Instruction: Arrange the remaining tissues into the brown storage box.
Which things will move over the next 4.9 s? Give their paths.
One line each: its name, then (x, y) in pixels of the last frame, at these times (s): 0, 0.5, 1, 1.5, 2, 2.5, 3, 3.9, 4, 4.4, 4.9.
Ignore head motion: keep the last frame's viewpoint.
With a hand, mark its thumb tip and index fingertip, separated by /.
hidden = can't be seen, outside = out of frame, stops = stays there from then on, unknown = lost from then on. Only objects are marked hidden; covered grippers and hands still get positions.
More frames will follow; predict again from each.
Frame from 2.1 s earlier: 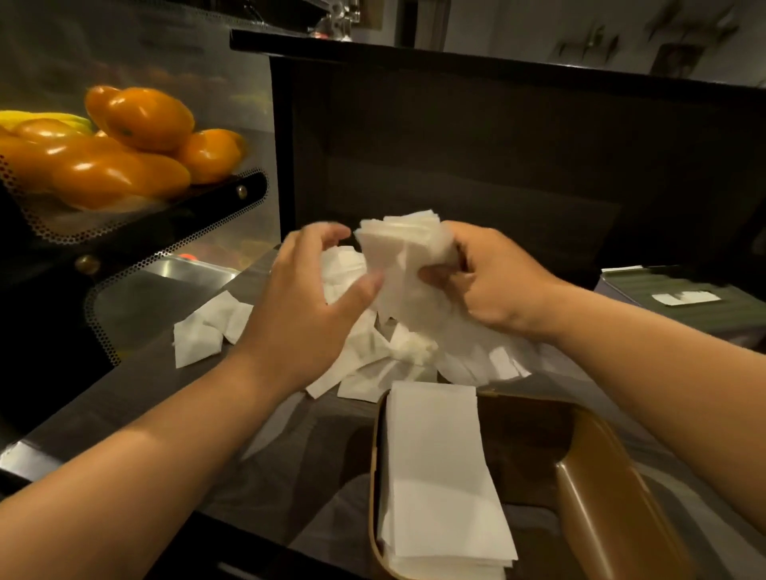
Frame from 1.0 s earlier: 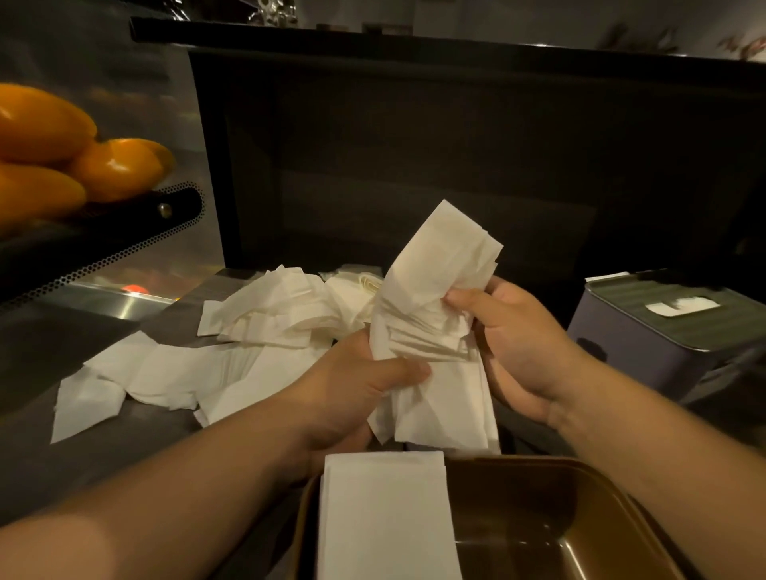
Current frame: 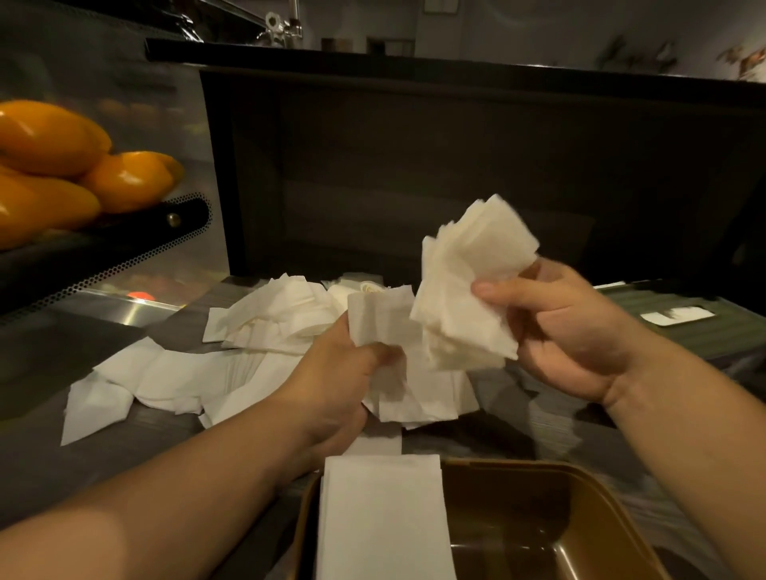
stack of white tissues: (413, 353) (421, 350) (424, 360) (423, 368) (432, 364) (420, 356) (422, 355) (425, 359) (423, 356) (426, 347) (450, 341)
left hand: (407, 338)/(402, 297) (402, 314)/(420, 309) (428, 363)/(412, 324) (422, 355)/(412, 331) (432, 349)/(436, 324) (437, 376)/(418, 310) (435, 374)/(409, 315) (430, 352)/(426, 309) (426, 349)/(423, 305) (390, 310)/(406, 314) (357, 322)/(392, 310)
right hand: (476, 290)/(459, 242) (432, 308)/(425, 285) (451, 273)/(420, 288) (514, 217)/(496, 228) (446, 316)/(438, 292) (423, 360)/(430, 285) (439, 313)/(447, 288) (426, 321)/(428, 282) (422, 323)/(436, 268) (435, 335)/(428, 305) (456, 317)/(458, 302)

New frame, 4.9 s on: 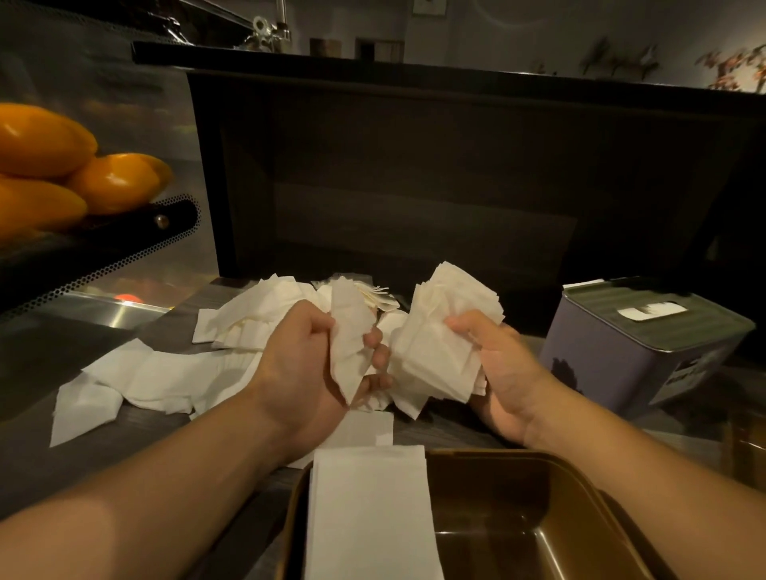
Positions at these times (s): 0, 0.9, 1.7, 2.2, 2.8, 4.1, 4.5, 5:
stack of white tissues: (437, 338) (429, 341) (411, 350) (424, 330) (435, 360) (438, 377) (442, 384) (448, 368)
left hand: (346, 321)/(380, 309) (388, 311)/(372, 264) (408, 320)/(393, 325) (416, 339)/(386, 294) (437, 385)/(417, 310) (448, 409)/(429, 316) (443, 393)/(434, 359) (437, 339)/(428, 298)
right hand: (442, 315)/(444, 301) (443, 314)/(451, 294) (416, 318)/(406, 304) (429, 312)/(428, 287) (445, 395)/(453, 330) (450, 400)/(451, 325) (455, 390)/(461, 331) (469, 368)/(476, 306)

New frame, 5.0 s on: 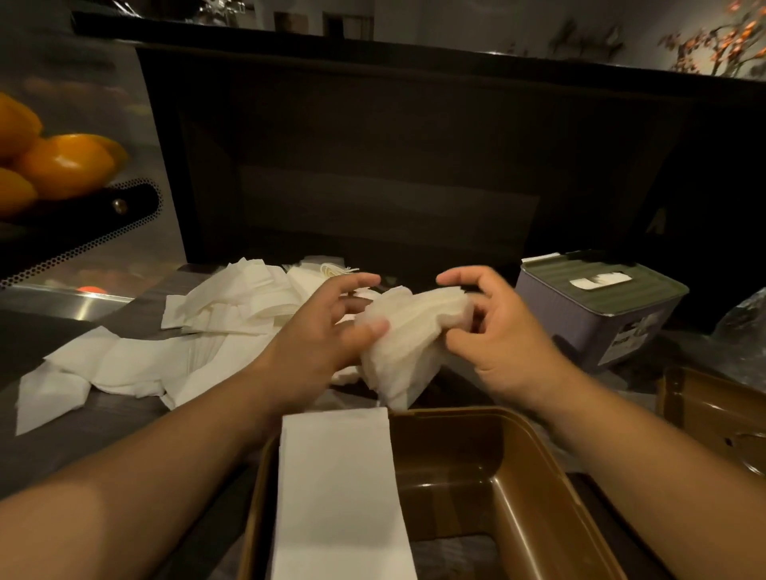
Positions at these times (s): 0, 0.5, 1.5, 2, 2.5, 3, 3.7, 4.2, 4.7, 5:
stack of white tissues: (409, 337) (341, 335) (264, 278) (282, 286) (288, 289) (281, 285) (310, 305) (316, 309) stops
loose bunch of white tissues: (318, 280) (318, 280) (361, 340) (351, 366) (357, 370) (379, 339) (399, 301) (390, 306) (415, 273) (384, 298)
left hand: (397, 309)/(389, 271) (350, 331)/(355, 306) (258, 269)/(273, 239) (276, 277)/(290, 252) (287, 278)/(295, 254) (275, 272)/(283, 251) (309, 286)/(312, 277) (316, 282)/(321, 281) (309, 274)/(302, 280) (325, 275)/(333, 277)
right hand: (431, 337)/(435, 278) (361, 266)/(344, 251) (369, 349)/(352, 319) (368, 356)/(340, 327) (379, 367)/(349, 336) (387, 310)/(376, 310) (409, 265)/(386, 273) (379, 278)/(369, 268) (392, 242)/(364, 245) (383, 274)/(361, 268)

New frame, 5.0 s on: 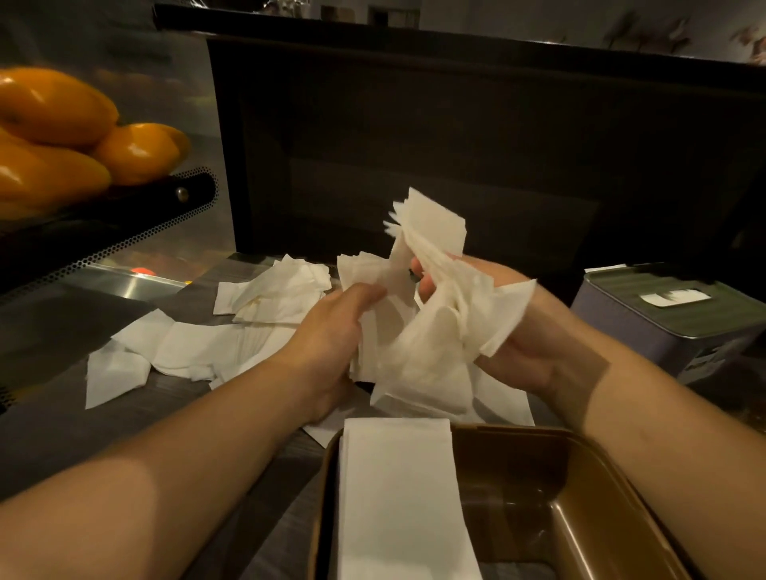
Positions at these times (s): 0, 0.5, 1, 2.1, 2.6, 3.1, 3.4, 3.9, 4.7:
stack of white tissues: (377, 311) (411, 348) (349, 280) (390, 322) (339, 285) (347, 285) (351, 285) (385, 300) (392, 310)
loose bunch of white tissues: (445, 305) (462, 271) (436, 303) (494, 237) (452, 316) (439, 322) (433, 331) (479, 246) (482, 245)
left hand: (385, 276)/(391, 279) (427, 341)/(430, 321) (359, 269)/(347, 250) (392, 306)/(394, 289) (341, 258)/(325, 239) (351, 267)/(345, 245) (352, 266)/(353, 245) (387, 286)/(397, 269) (409, 310)/(419, 290)
right hand: (453, 281)/(431, 274) (469, 244)/(460, 234) (452, 294)/(435, 272) (510, 235)/(472, 224) (465, 303)/(427, 297) (455, 305)/(425, 283) (447, 317)/(417, 294) (494, 249)/(453, 233) (496, 252)/(469, 234)

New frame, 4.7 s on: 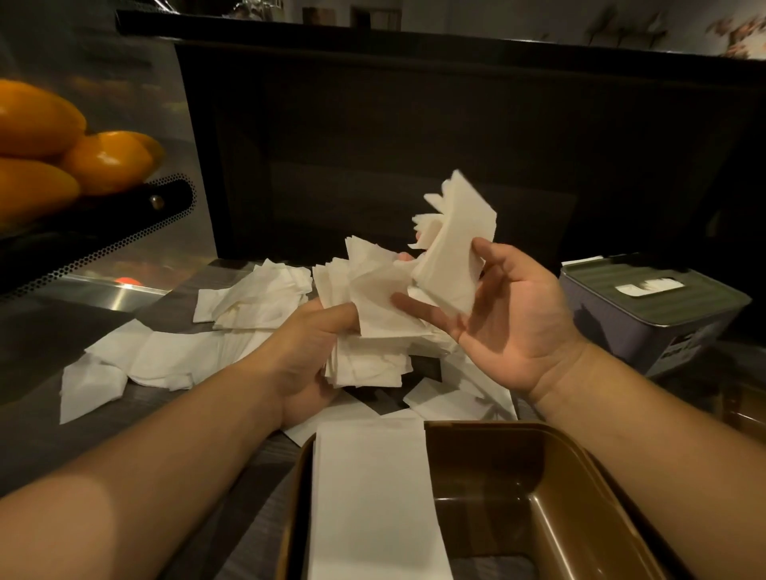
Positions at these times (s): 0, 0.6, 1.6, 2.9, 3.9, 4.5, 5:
stack of white tissues: (369, 311) (381, 321) (364, 310) (379, 334) (395, 333) stops
loose bunch of white tissues: (455, 243) (482, 217) (437, 269) (485, 217) (398, 336) hidden hidden
left hand: (385, 310)/(395, 289) (393, 344)/(394, 291) (372, 312)/(371, 280) (390, 314)/(390, 310) (404, 332)/(380, 283) (416, 360)/(387, 278) (425, 367)/(407, 307)
right hand: (467, 249)/(443, 232) (494, 226)/(466, 206) (429, 283)/(407, 247) (530, 173)/(495, 168) (407, 325)/(406, 278) (404, 346)/(415, 263) (399, 359)/(406, 271)

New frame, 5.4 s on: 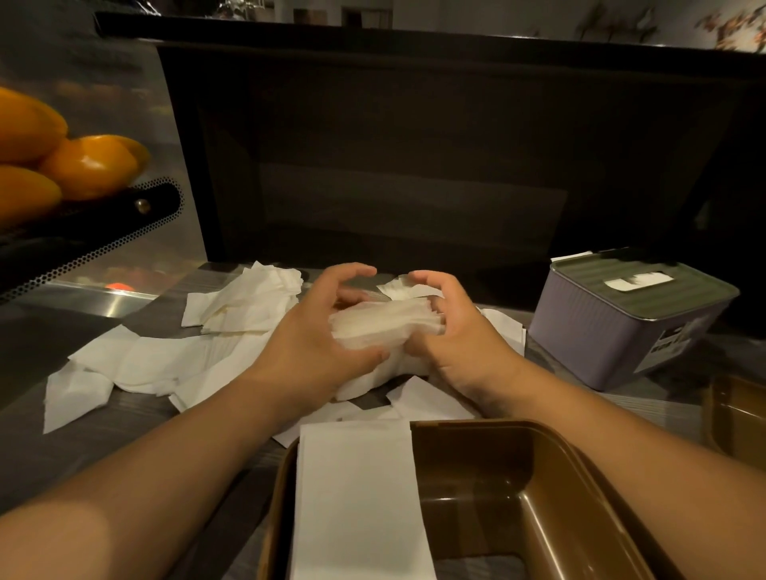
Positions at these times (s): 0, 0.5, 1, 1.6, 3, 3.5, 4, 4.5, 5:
stack of white tissues: (385, 332) (396, 299) (353, 322) (373, 341) (331, 313) (338, 318) (343, 326) (346, 328) (344, 320)
small bunch of white tissues: (407, 288) (407, 288) (407, 288) hidden (433, 280) (428, 282) (406, 302) (400, 320) (421, 278)
left hand: (396, 351)/(375, 263) (376, 306)/(345, 286) (360, 276)/(390, 298) (404, 344)/(398, 316) (342, 295)/(342, 287) (349, 299)/(352, 291) (363, 301)/(371, 295) (353, 304)/(376, 298) (351, 294)/(360, 287)
right hand: (396, 343)/(406, 272) (414, 312)/(435, 247) (359, 377)/(351, 307) (385, 297)/(387, 274) (443, 271)/(440, 274) (436, 264)/(418, 262) (420, 276)/(390, 254) (382, 295)/(373, 292) (415, 274)/(384, 270)

